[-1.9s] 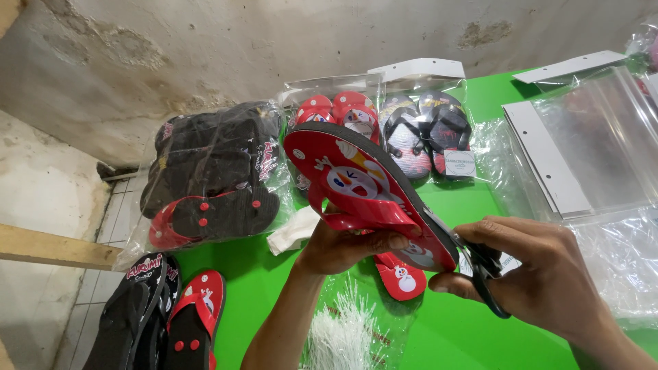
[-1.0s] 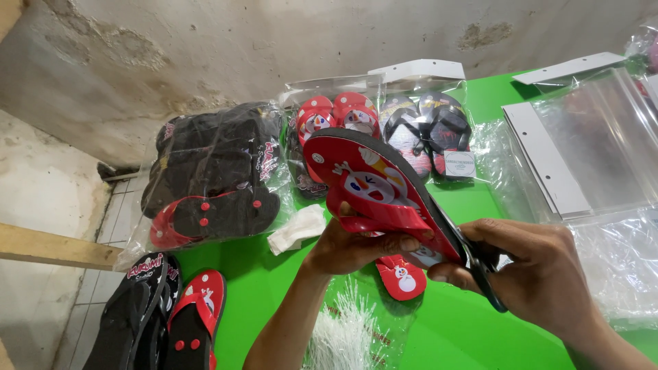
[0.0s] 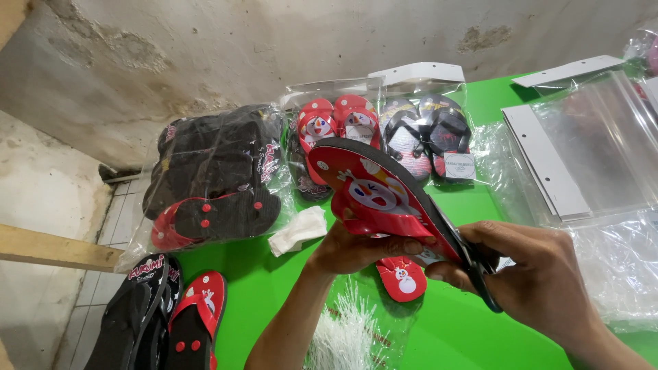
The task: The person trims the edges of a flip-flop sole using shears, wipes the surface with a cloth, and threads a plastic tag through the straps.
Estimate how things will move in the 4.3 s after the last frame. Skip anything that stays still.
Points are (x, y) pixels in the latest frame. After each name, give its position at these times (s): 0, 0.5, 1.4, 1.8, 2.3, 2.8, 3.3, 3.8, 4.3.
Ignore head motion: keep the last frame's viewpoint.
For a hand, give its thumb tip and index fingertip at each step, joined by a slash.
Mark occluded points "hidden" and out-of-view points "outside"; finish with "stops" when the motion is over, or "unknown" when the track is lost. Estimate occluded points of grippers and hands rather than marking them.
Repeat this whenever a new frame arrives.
red snowman flip-flop: (389, 206) (388, 204) (376, 196) (345, 167) (411, 190) (434, 234) (428, 242) stops
black-handled scissors: (471, 262) (469, 260) (481, 247) (488, 250) (466, 343) (455, 339) (444, 342) outside outside
clear bag of white plastic tag fasteners: (352, 330) (352, 330) (352, 330) (352, 330) (352, 330) (352, 330) (352, 330) (276, 369) outside
left hand: (414, 249)/(423, 222) (412, 247)/(418, 221) (406, 233)/(411, 213) (368, 191)/(359, 160) (433, 218)/(433, 209) (444, 261)/(417, 241) (409, 368)/(379, 290) (338, 359)/(299, 311) (323, 301)/(313, 273)
right hand: (435, 285)/(445, 242) (434, 285)/(448, 238) (442, 264)/(464, 235) (468, 276)/(470, 219) (479, 366)/(463, 331) (471, 364)/(450, 319) (466, 361)/(439, 319) (436, 340)/(409, 303) (311, 254)/(291, 234)

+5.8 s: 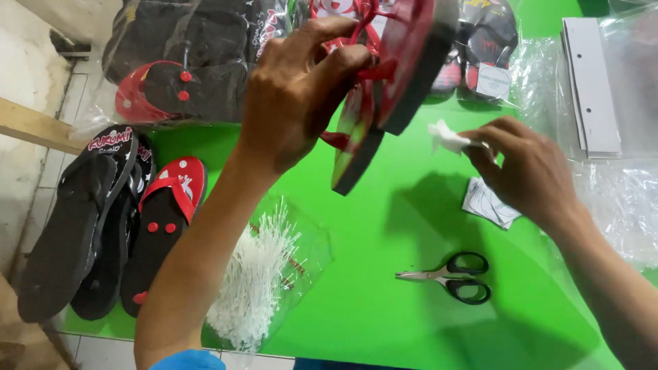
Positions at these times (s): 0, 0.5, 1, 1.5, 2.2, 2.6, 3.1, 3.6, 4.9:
red snowman flip-flop: (413, 57) (386, 77) (419, 155) (394, 152) stops
red snowman flip-flop: (358, 128) (326, 139) (369, 169) (343, 143) stops
black-handled scissors: (450, 276) (450, 276) (450, 276) (450, 276) (441, 275) (437, 246) (429, 187) (445, 203) (494, 297)
white cloth: (450, 138) (340, 221) (417, 312) (448, 146) (422, 195) (395, 237) (455, 303) outside (471, 123)
left hand: (362, 67)/(365, 49) (321, 92)/(325, 83) (394, 138)/(388, 140) (370, 128)/(373, 128) (460, 283)/(464, 280) (489, 321)/(481, 320) (422, 187)/(429, 162) (443, 206)/(448, 183) (404, 173)/(402, 109)
right hand: (472, 151)/(465, 137) (357, 223)/(348, 222) (438, 311)/(420, 311) (463, 153)/(454, 147) (435, 202)/(429, 197) (417, 237)/(403, 241) (477, 305)/(461, 307) outside (483, 123)/(477, 124)

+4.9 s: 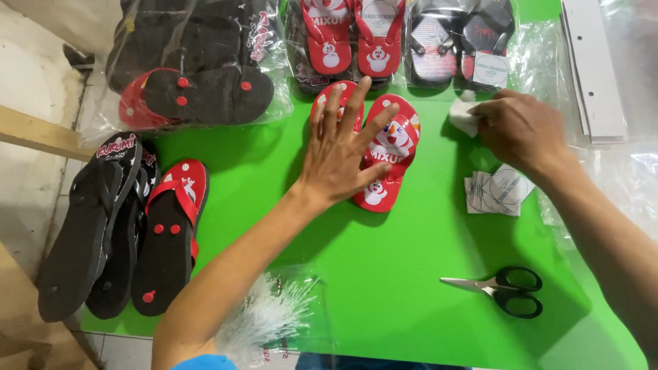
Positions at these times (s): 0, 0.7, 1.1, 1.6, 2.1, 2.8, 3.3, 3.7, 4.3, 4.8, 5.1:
white cloth: (466, 114) (377, 351) (350, 167) (260, 173) (319, 331) (503, 121) stops
clear bag of white plastic tag fasteners: (272, 311) (272, 311) (272, 311) (201, 322) (219, 285) (254, 256) (253, 243) (260, 239) (251, 223) (242, 229) (242, 229)
thin white plastic tag fastener: hidden hidden hidden hidden hidden hidden hidden hidden (301, 151) (329, 165) (354, 186)
left hand: (399, 167)/(393, 104) (375, 129)/(375, 105) (335, 261)/(328, 232) (271, 290)/(262, 256) (268, 234)/(242, 205) (225, 231)/(217, 211) (298, 285)/(243, 225) (310, 270)/(257, 219) (283, 239)/(246, 203) (312, 229)/(291, 168) (334, 179)/(349, 167)
right hand: (479, 114)/(474, 114) (390, 360)/(386, 356) (374, 173)/(359, 160) (285, 175)/(282, 178) (334, 341)/(335, 330) (516, 119)/(511, 110) (359, 198)/(345, 188) (299, 186)/(302, 186) (345, 150)/(342, 142) (368, 188)/(372, 185) (379, 212)/(392, 217)

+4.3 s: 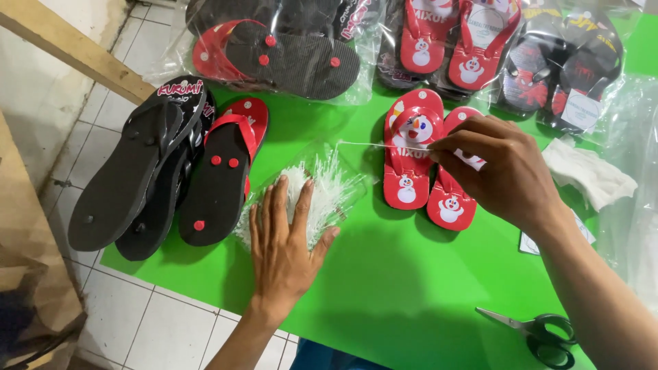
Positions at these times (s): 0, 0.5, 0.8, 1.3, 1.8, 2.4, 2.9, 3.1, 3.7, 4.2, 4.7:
black-handled scissors: (533, 333) (533, 333) (533, 333) (533, 333) (533, 333) (533, 333) (525, 332) (521, 332) (484, 251) (482, 257) (482, 258)
thin white plastic tag fastener: (386, 146) (419, 169) (449, 198) (441, 213) (454, 227) (444, 213) (419, 195) (416, 195) (428, 204) (433, 210) (431, 209)
left hand: (336, 228)/(308, 182) (410, 233)/(396, 163) (447, 188)/(458, 178) (432, 195)/(427, 208) (456, 229)/(440, 233) (460, 227)/(457, 224) (429, 202)/(427, 202) (426, 203)/(425, 202) (441, 216)/(437, 217) (447, 223)/(443, 224) (444, 225)/(439, 225)
right hand: (434, 156)/(432, 147) (457, 203)/(459, 201) (460, 230)/(468, 238) (463, 233)/(454, 211) (466, 221)/(471, 214) (475, 259)/(479, 241) (538, 360)/(526, 313) (538, 365)/(528, 313) (477, 272)/(492, 242) (474, 277)/(488, 249) (473, 276)/(487, 249)

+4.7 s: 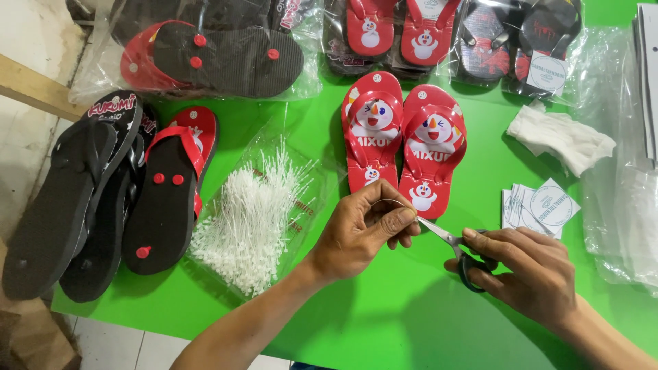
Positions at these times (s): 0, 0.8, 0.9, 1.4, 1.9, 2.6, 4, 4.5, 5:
left hand: (411, 218)/(407, 218) (412, 219)/(407, 216) (414, 221)/(409, 218) (412, 218)/(407, 220) (412, 221)/(407, 218) (411, 229)/(410, 232) (410, 219)/(398, 226) (410, 221)/(397, 228) (409, 220)/(391, 227)

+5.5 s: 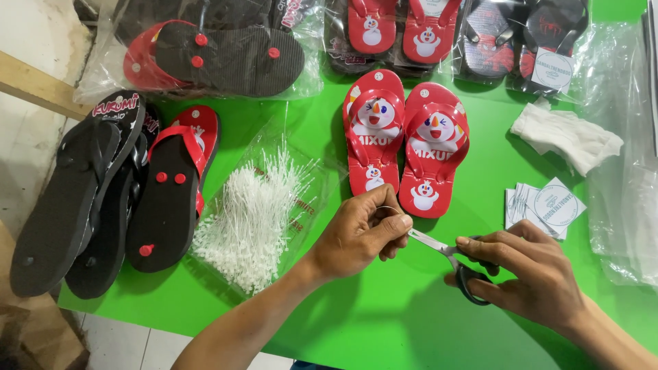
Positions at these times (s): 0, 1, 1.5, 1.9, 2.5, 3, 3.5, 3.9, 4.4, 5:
black-handled scissors: (455, 257) (454, 264) (453, 264) (452, 267) (452, 268) (454, 266) (454, 263) (455, 263) (455, 259) (446, 288)
thin white plastic tag fastener: (392, 209) (394, 217) (391, 218) (390, 218) (392, 219) (393, 219) (391, 213) (392, 212) (392, 212) (407, 214)
left hand: (411, 221)/(393, 228) (408, 230)/(394, 239) (407, 231)/(391, 239) (407, 231)/(391, 239) (409, 234)/(394, 240) (408, 234)/(393, 241) (408, 225)/(395, 234) (407, 222)/(394, 232) (408, 222)/(394, 233) (409, 217)/(411, 215)
right hand: (453, 281)/(460, 244) (459, 283)/(458, 254) (460, 284)/(456, 252) (459, 285)/(454, 254) (455, 289)/(455, 257) (463, 285)/(458, 256) (457, 283)/(457, 252) (457, 281)/(457, 252) (464, 279)/(460, 248) (467, 307)/(436, 270)

